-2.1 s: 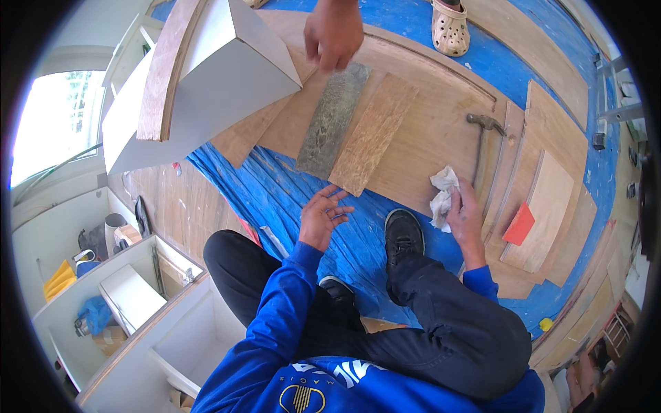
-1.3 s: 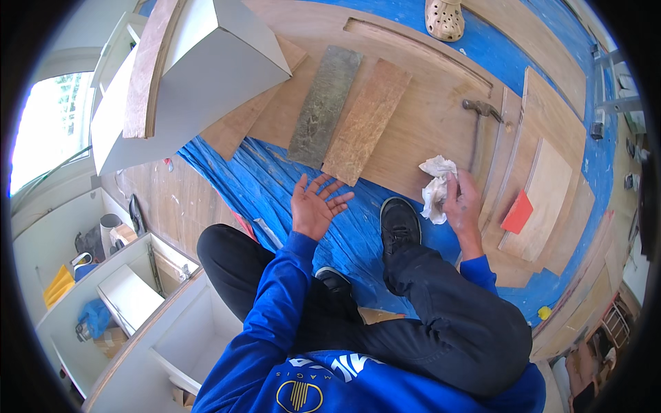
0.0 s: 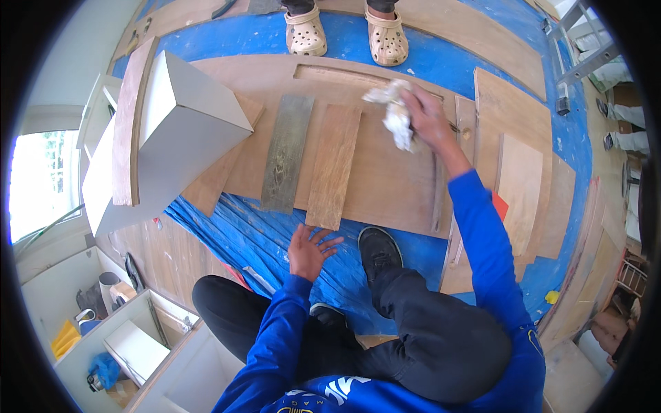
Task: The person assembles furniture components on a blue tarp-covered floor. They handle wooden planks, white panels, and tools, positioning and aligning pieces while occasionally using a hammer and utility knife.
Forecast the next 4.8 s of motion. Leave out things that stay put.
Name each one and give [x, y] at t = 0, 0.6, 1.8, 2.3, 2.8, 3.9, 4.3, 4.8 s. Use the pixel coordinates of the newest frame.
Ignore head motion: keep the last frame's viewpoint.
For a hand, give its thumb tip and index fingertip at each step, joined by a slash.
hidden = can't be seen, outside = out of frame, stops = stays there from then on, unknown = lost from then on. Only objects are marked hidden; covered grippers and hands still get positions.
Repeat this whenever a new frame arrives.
crumpled white rag: [395, 112] [383, 106] [397, 165] [405, 168] stops
thin orange-brown wood strip: [334, 166] [342, 168] [362, 169] stops
thick pale plywood plank: [129, 119] [129, 119] [125, 125] [314, 216] [338, 203] [385, 205] [365, 146] [334, 131]
red plastic scraper: [500, 205] [500, 205] [500, 205] [500, 205] [500, 205] [450, 154] [378, 158] [402, 208]
left hand: [304, 226]/[320, 221] [339, 234]/[305, 224] [130, 184]/[101, 165] [305, 295]/[327, 245] [312, 221]/[335, 245] [364, 242]/[364, 229] [334, 167]/[365, 152] [309, 153]/[338, 141]
right hand: [402, 95]/[397, 98] [375, 82]/[378, 85] [428, 189]/[423, 170] [435, 207]/[429, 197] [507, 216]/[510, 210] [460, 168]/[465, 159] [416, 172]/[404, 158] [432, 212]/[433, 200]

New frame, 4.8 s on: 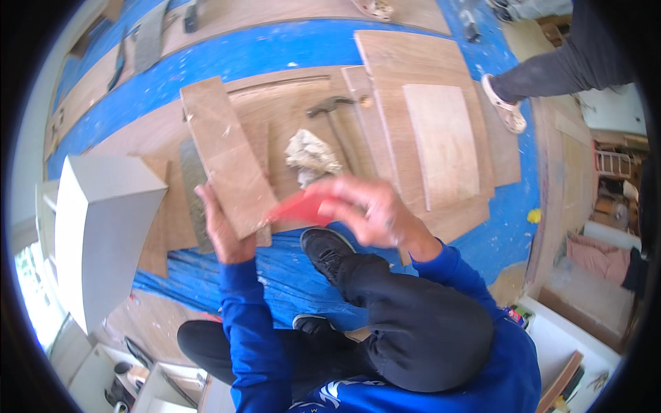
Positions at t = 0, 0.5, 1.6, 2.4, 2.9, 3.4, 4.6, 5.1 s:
thick pale plywood plank: [228, 155] [330, 197] [227, 290] [216, 386] [99, 272] hidden hidden hidden
red plastic scraper: [303, 209] [454, 154] stops
left hand: [204, 190]/[231, 164] [297, 238]/[306, 215] [206, 379]/[204, 358] outside unknown
right hand: [338, 199]/[332, 186] [479, 157]/[481, 152] [351, 336]/[339, 306] [602, 275]/[590, 286] unknown

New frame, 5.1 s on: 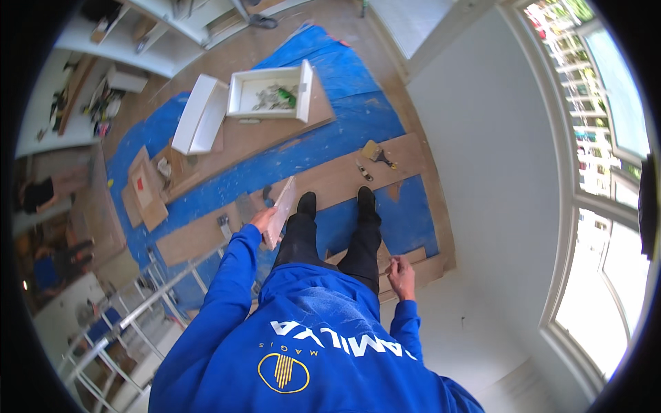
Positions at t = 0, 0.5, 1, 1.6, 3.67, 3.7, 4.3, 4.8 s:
thick pale plywood plank: [280, 211] [318, 207] [308, 179] [306, 186] [316, 213] stops
L-shaped white laminate sheet with grey back: [246, 208] [246, 208] [246, 208] [246, 208] [247, 229] [250, 227] [301, 186] [304, 183]
left hand: [275, 207]/[277, 211] [321, 220]/[321, 226] [326, 199]/[306, 192] [329, 184]/[312, 181] [238, 246]/[239, 245] [237, 245]/[240, 244] [258, 194]/[250, 187] [270, 185]/[266, 182]
right hand: [396, 260]/[393, 260] [406, 207]/[407, 209] [336, 161]/[335, 159] [344, 162]/[343, 158] [328, 183]/[326, 181] [325, 184]/[323, 181] [317, 196]/[315, 190] [319, 192]/[319, 189]

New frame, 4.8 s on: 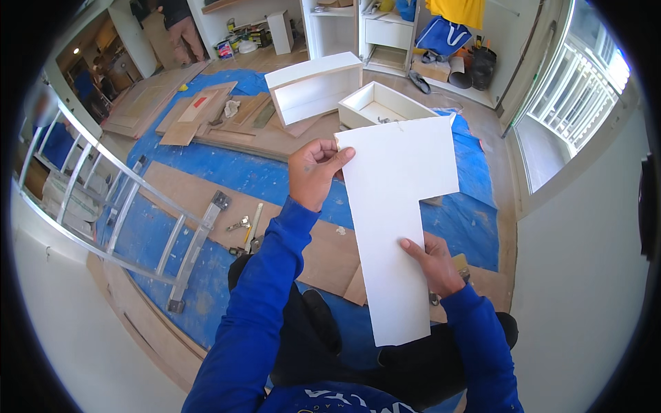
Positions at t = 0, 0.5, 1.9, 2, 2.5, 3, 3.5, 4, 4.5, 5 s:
left hand: [351, 149]/[345, 147] [343, 148]/[346, 153] [336, 159]/[335, 160] [336, 159]/[335, 160] [330, 154]/[335, 155] [337, 160]/[337, 160] [335, 154]/[338, 156] stops

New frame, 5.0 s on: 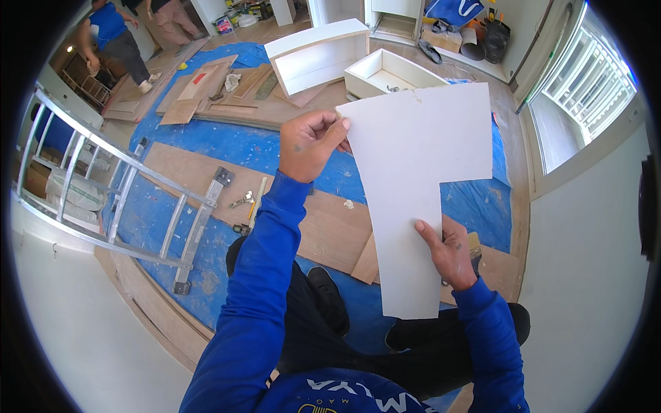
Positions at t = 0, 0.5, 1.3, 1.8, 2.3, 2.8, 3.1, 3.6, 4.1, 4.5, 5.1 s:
L-shaped white laminate sheet with grey back: [403, 186] [401, 186] [402, 186] [401, 186] [403, 186] [402, 186] [403, 186] [397, 187] [402, 188] [411, 192] [414, 198]
left hand: [343, 124]/[347, 125] [343, 127]/[346, 129] [344, 126]/[345, 133] [343, 127]/[344, 131] [341, 123]/[345, 129] [340, 124]/[344, 126] [338, 120]/[344, 124] [334, 120]/[340, 127] [337, 119]/[343, 125] [359, 114]/[365, 117] [391, 140]/[395, 151]
right hand: [419, 222]/[416, 221] [418, 224]/[415, 221] [418, 224]/[415, 221] [417, 225]/[414, 221] [419, 224]/[416, 221] [417, 224]/[416, 221] [418, 224]/[417, 221] [416, 225]/[415, 224] [418, 225]/[414, 226] [432, 220]/[425, 222] [436, 216]/[433, 219]

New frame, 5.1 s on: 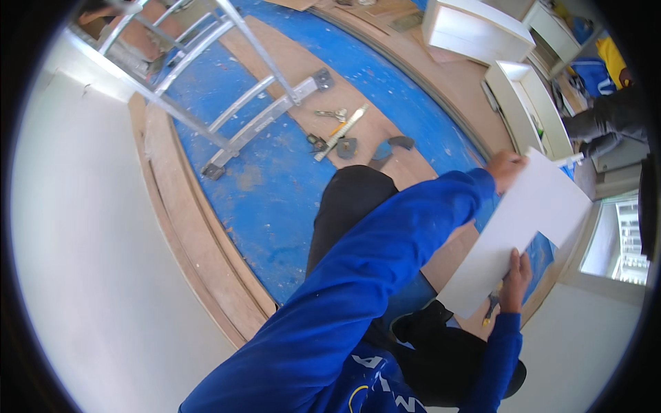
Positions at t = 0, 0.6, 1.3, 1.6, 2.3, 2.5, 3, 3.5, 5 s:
L-shaped white laminate sheet with grey back: [511, 225] [424, 248] [421, 211] [433, 211] [535, 242] [522, 266] [517, 280] [519, 282] [512, 156]
utility knife: hidden [471, 283] [471, 283] [475, 281] [590, 247] [574, 267] [556, 264] [558, 262] [552, 275]
left hand: [527, 164]/[521, 174] [423, 197]/[420, 199] [419, 182]/[421, 186] [432, 177]/[431, 182] [560, 213]/[555, 212] [552, 228]/[553, 225] [551, 243]/[554, 239] [551, 246]/[551, 239] [538, 65]/[525, 59]
right hand: [517, 253]/[511, 251] [431, 265]/[429, 266] [465, 271]/[475, 272] [462, 288]/[474, 291] [588, 269]/[592, 262] [571, 283]/[583, 271] [548, 285]/[567, 263] [551, 285]/[570, 262] [550, 279]/[552, 276]

